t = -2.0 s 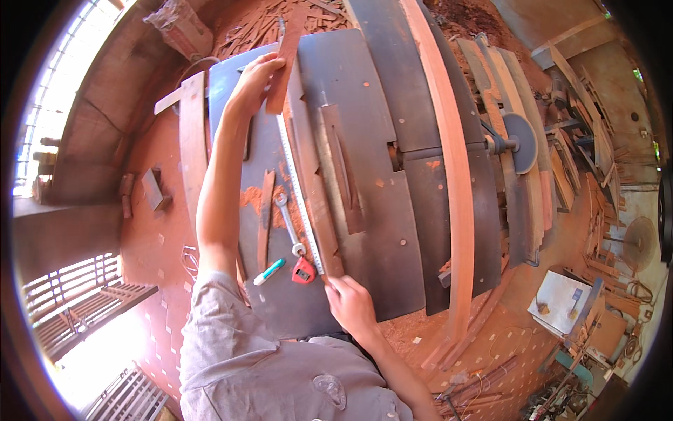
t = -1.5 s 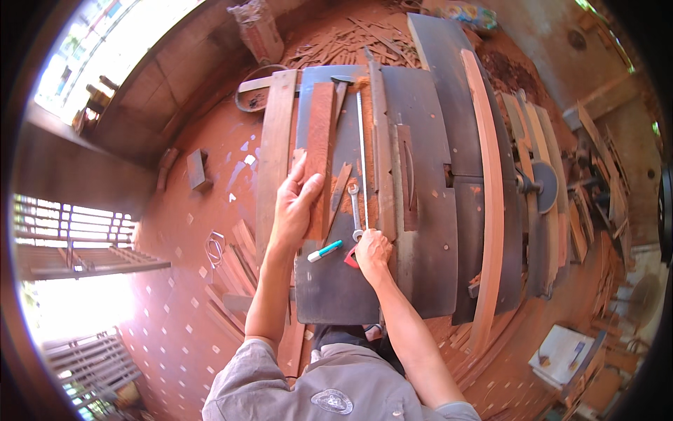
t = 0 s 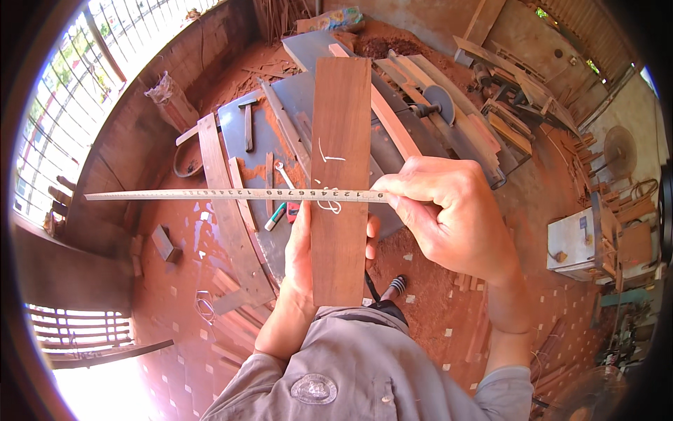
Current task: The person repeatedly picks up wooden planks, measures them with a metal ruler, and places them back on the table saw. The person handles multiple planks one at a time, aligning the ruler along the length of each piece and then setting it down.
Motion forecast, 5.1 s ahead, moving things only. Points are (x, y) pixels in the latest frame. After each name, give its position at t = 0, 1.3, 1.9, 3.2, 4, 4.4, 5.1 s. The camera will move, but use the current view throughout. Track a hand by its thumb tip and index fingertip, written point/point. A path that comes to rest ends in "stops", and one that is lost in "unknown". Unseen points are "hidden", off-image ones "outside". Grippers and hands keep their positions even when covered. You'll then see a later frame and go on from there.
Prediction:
short wooden block: (341, 181) (343, 178) (344, 185) (356, 200) (274, 231) (276, 245) (355, 238)
metal ruler: (237, 195) (238, 192) (241, 188) (251, 147) (293, 138) (297, 161) (288, 167)
left hand: (289, 199)/(357, 194) (294, 193)/(360, 191) (295, 204)/(359, 200) (303, 221)/(367, 221) (270, 244)/(277, 229) (293, 264)/(270, 243) (353, 268)/(346, 244)
right hand: (399, 192)/(387, 187) (398, 191)/(383, 184) (400, 194)/(385, 186) (418, 164)/(404, 157) (349, 217)/(340, 204) (319, 211)/(321, 197) (353, 248)/(352, 251)

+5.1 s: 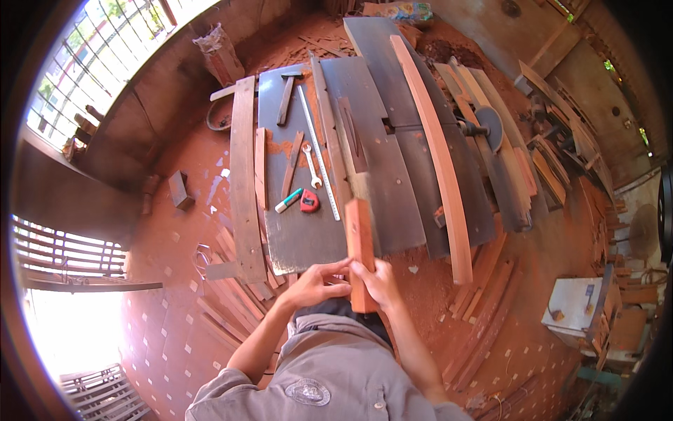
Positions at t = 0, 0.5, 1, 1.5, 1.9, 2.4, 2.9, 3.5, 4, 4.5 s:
short wooden block: (361, 255) (389, 262) (387, 246) (387, 237) (384, 236) (396, 231) (400, 249) (402, 253) (403, 252) (363, 257)
hammer: (286, 97) (286, 97) (287, 85) (298, 76) (299, 76) (279, 113) (296, 264) (337, 296) (338, 298) (278, 261)
left hand: (349, 286)/(349, 257) (283, 123)/(273, 116) (288, 96)/(285, 97) (299, 78)/(298, 80) (301, 78)/(301, 80) (273, 107)/(278, 111) (295, 243)/(287, 235) (333, 278)/(319, 271) (335, 276)/(322, 268) (283, 248)/(268, 233)
right hand: (355, 265)/(354, 266) (383, 282)/(384, 284) (379, 265)/(380, 272) (381, 256)/(381, 264) (379, 255)/(379, 264) (391, 252)/(387, 257) (399, 258)/(393, 268) (404, 255)/(393, 267) (405, 254)/(395, 267) (361, 286)/(369, 266)

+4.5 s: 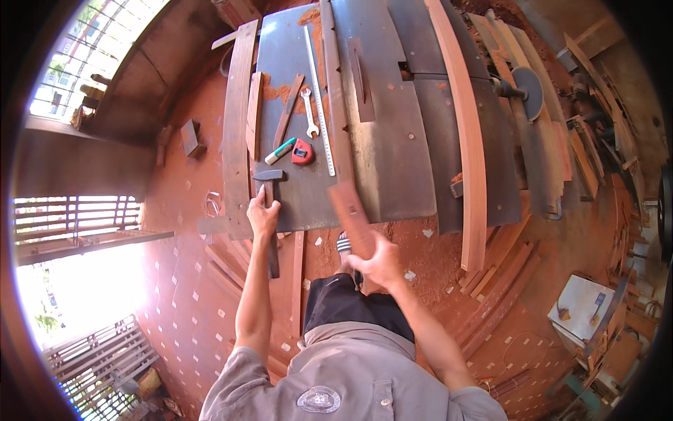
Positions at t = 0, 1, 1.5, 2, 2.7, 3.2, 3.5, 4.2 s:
short wooden block: (354, 223) (305, 210) stops
hammer: (270, 216) (259, 205) stops
long wooden plank: (468, 121) (438, 113) (403, 148) (417, 214) (378, 249) (379, 250) (378, 245) (371, 234)
left hand: (276, 202)/(262, 185) (435, 253)/(429, 244) (399, 302)/(402, 305) (405, 400)/(393, 397) (390, 377)/(390, 381) (384, 374)/(384, 377) (382, 372)/(383, 377) (376, 353)/(379, 363)
right hand: (351, 256)/(365, 232) (453, 221)/(467, 212) (441, 216)/(430, 219) (448, 158)/(427, 175) (388, 298)/(381, 300) (370, 215)/(386, 199) (365, 205)/(381, 194) (359, 171)/(374, 163)

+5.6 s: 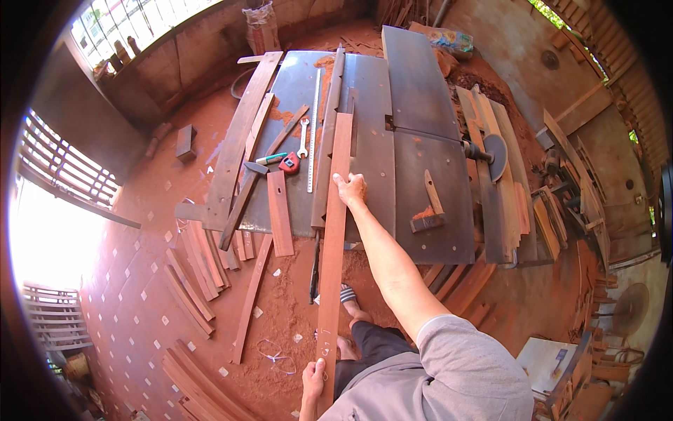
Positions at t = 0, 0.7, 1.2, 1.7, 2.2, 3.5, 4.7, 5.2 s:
long wooden plank: (333, 253) (330, 234) (334, 235) (336, 233) (338, 225) (339, 205) (339, 237) (338, 234)
left hand: (321, 360)/(324, 371) (320, 345)/(327, 349) (324, 339)/(328, 351) (326, 331)/(327, 344) (327, 322)/(329, 337) (328, 295)/(332, 312) (321, 401)/(322, 397) (323, 396)/(325, 390)
right hand: (335, 176)/(352, 175) (330, 164)/(345, 164) (329, 205)/(350, 203) (333, 195)/(351, 195) (336, 186)/(350, 188) (337, 164)/(351, 164) (336, 199)/(353, 200) (335, 188)/(354, 185)

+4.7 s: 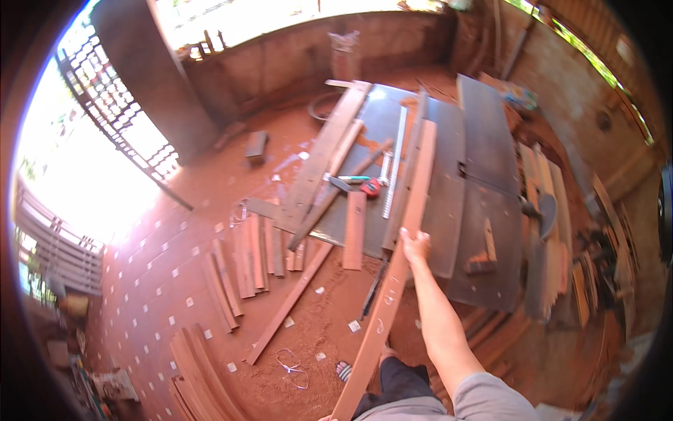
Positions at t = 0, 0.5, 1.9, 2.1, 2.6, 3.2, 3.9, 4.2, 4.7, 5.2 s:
long wooden plank: (399, 265) (399, 262) (395, 269) (396, 264) (400, 248) (406, 232) (403, 233) (404, 225) (408, 213) (411, 204)
left hand: (336, 417)/(337, 414) (341, 412)/(343, 408) (341, 396)/(351, 399) (343, 390)/(353, 395) (349, 370)/(362, 380) (352, 359)/(359, 357) (354, 355)/(361, 358) (356, 348)/(364, 349) (361, 336)/(365, 339) (368, 322)/(371, 325)
right hand: (402, 230)/(416, 234) (403, 220)/(419, 221) (393, 244)/(411, 245) (394, 239)/(412, 240) (400, 220)/(414, 222) (403, 212)/(417, 215) (391, 247)/(409, 248) (392, 241)/(410, 241) (396, 228)/(414, 230) (399, 216)/(415, 217)

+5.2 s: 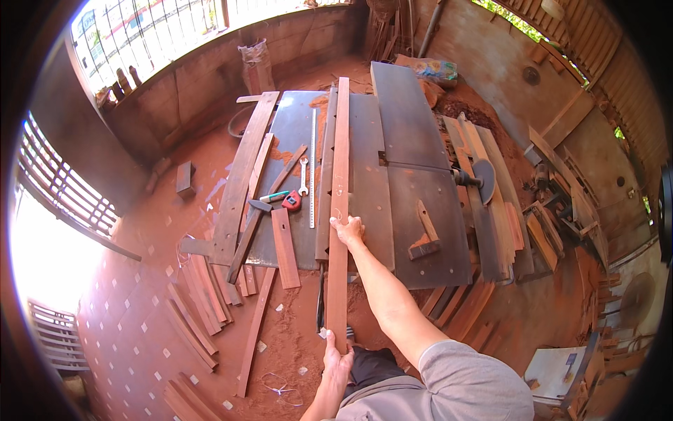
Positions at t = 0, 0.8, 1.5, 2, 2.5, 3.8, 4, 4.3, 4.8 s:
long wooden plank: (340, 205) (337, 193) (340, 206) (339, 195) (342, 185) (342, 157) (342, 154) (344, 144) (343, 135)
left hand: (328, 331)/(332, 332) (337, 326)/(324, 327) (329, 328)/(335, 288) (327, 317)/(333, 276) (328, 303)/(333, 262) (328, 264)/(335, 226) (328, 262)/(336, 222) (329, 254)/(336, 215) (327, 241)/(335, 202)
right hand: (330, 220)/(348, 217) (327, 221)/(347, 209) (344, 327)/(345, 293) (344, 318)/(344, 280) (344, 301)/(343, 266) (346, 269)/(344, 231) (346, 265)/(345, 226) (345, 257)/(345, 217) (345, 242)/(345, 206)

